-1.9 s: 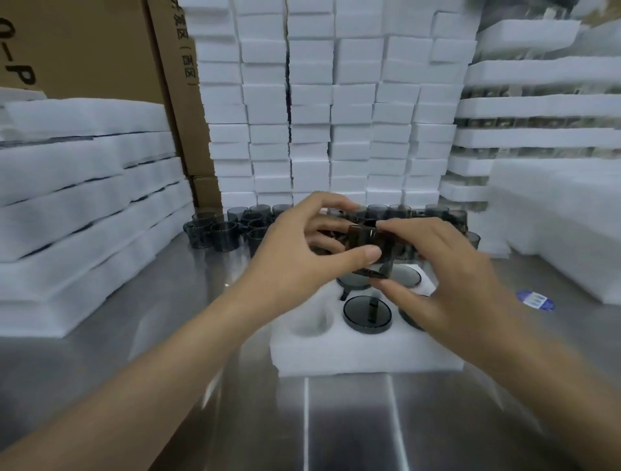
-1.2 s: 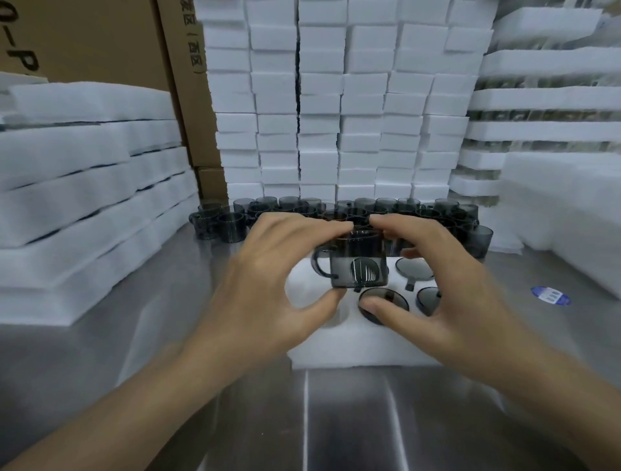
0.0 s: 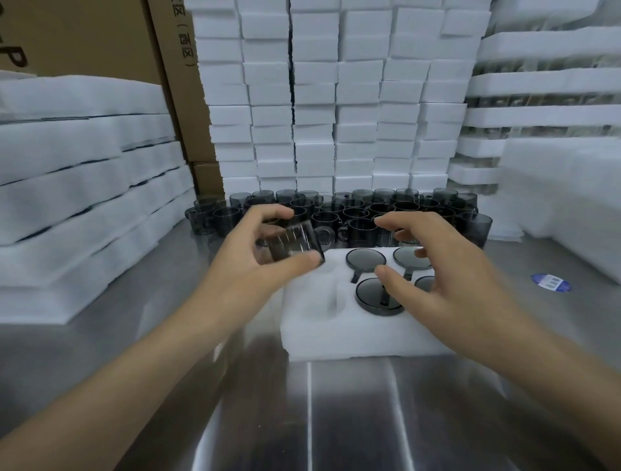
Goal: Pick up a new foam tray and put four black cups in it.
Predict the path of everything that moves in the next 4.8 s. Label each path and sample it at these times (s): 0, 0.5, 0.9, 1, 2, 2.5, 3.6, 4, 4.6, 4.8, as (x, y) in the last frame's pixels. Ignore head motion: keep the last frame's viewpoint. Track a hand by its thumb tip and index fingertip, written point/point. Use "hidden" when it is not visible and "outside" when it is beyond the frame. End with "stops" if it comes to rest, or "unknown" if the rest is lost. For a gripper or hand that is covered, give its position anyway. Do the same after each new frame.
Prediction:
black glass cup: (295, 245) (319, 283) (324, 284) (323, 287) (322, 299) stops
black glass cup: (228, 221) (228, 221) (228, 221) (228, 221) (228, 221) (231, 225) (320, 191) (333, 171) (309, 156) (343, 201)
left hand: (317, 253)/(299, 215) (357, 313)/(333, 257) (345, 298)/(330, 266) (345, 303)/(326, 268) (255, 244)/(256, 227) (248, 227)/(229, 211) (330, 217)/(300, 159) (343, 208)/(301, 154) (273, 136)/(343, 188) (341, 193)/(328, 201)
right hand: (382, 269)/(376, 223) (384, 269)/(374, 228) (416, 248)/(414, 227) (415, 250)/(414, 240) (427, 230)/(417, 234) (441, 248)/(437, 237) (425, 247)/(416, 246) (425, 248)/(418, 247) (425, 248)/(418, 250) (421, 247)/(417, 235)

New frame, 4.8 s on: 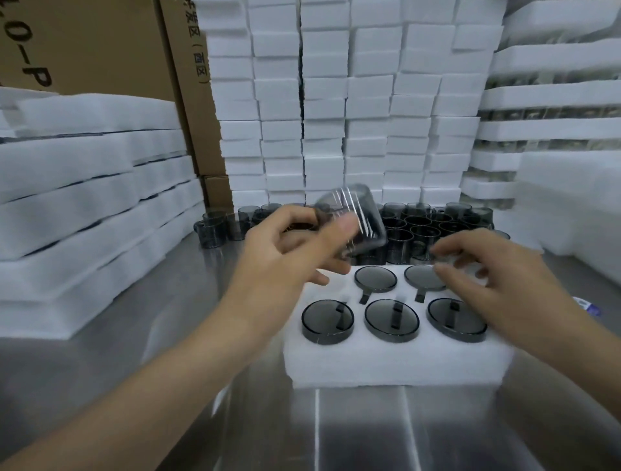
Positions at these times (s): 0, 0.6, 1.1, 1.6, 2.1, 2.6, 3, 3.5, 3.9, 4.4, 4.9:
black glass cup: (351, 220) (385, 234) (378, 245) (371, 273) (326, 246) (319, 236) (380, 256) (334, 247) (321, 260) (323, 267) (318, 272)
left hand: (349, 212)/(337, 218) (365, 276)/(341, 194) (363, 276)/(346, 217) (383, 301)/(376, 229) (327, 247)/(321, 220) (309, 235)/(302, 231) (381, 256)/(367, 216) (340, 243)/(318, 224) (339, 257)/(314, 236) (345, 271)/(319, 246) (342, 275)/(320, 251)
right hand: (435, 267)/(430, 254) (413, 269)/(413, 200) (400, 278)/(401, 212) (395, 298)/(385, 242) (413, 274)/(411, 215) (405, 279)/(396, 235) (376, 295)/(385, 231) (433, 245)/(402, 220) (418, 258)/(398, 228) (400, 272)/(389, 244) (395, 280)/(385, 256)

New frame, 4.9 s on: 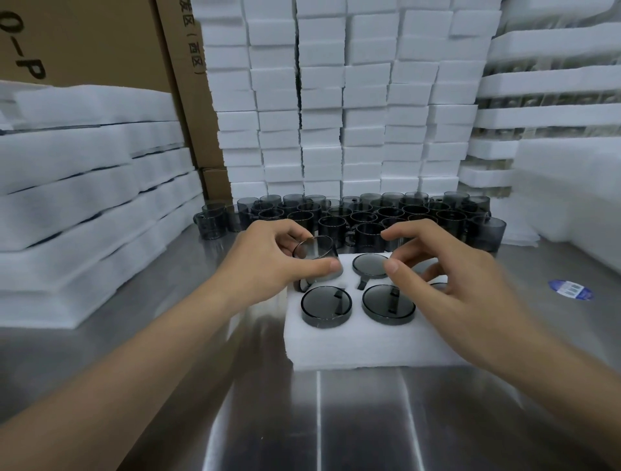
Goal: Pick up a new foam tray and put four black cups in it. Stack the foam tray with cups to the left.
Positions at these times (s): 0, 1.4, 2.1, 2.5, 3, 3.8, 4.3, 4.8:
left hand: (341, 261)/(318, 239) (352, 253)/(347, 219) (338, 257)/(307, 231) unknown
right hand: (392, 265)/(382, 241) (423, 245)/(411, 226) (441, 252)/(434, 271) unknown

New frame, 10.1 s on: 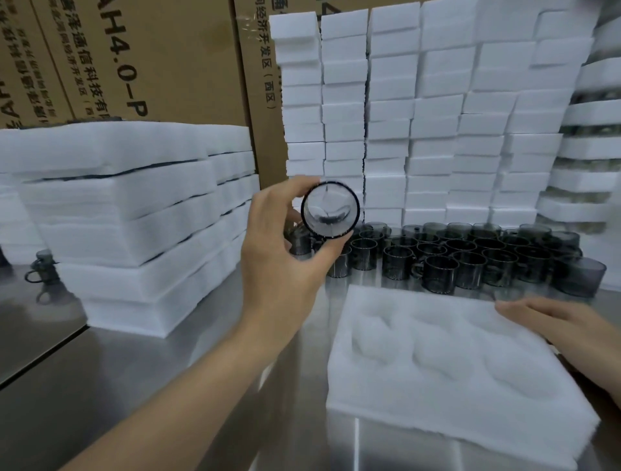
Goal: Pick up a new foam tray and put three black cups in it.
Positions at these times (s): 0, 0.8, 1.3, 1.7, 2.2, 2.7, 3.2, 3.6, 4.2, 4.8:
black glass cup: hidden (335, 196) (335, 207) (329, 207) (364, 203) (407, 254) (448, 274) (448, 273) (440, 290) (439, 281)

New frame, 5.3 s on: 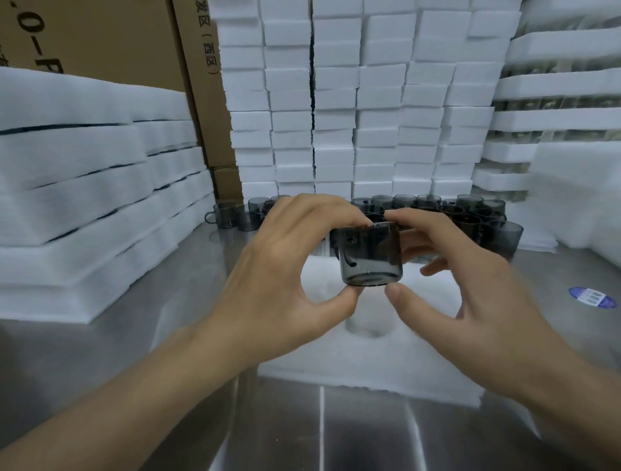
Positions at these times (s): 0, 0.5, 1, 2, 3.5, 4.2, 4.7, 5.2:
white foam tray: (374, 328) (374, 328) (373, 341) (367, 334) (366, 332) (351, 331) (365, 304) (375, 308)
black glass cup: (370, 253) (436, 239) (444, 246) (434, 297) (427, 310) (413, 316) (423, 302) (426, 301)
black glass cup: hidden (282, 231) (282, 231) (282, 231) (282, 231) (282, 231) (284, 230) (281, 252)
left hand: (351, 279)/(358, 221) (346, 290)/(349, 243) (334, 302)/(324, 279) (319, 289)/(318, 266) (322, 286)/(320, 263) (273, 241)/(274, 255) (300, 235)/(275, 215) (295, 255)/(270, 234)
right hand: (387, 291)/(384, 219) (443, 230)/(427, 212) (456, 244)/(431, 218) (429, 303)/(411, 269) (412, 265)/(396, 218) (372, 321)/(352, 279) (381, 297)/(376, 256) (386, 291)/(378, 273)

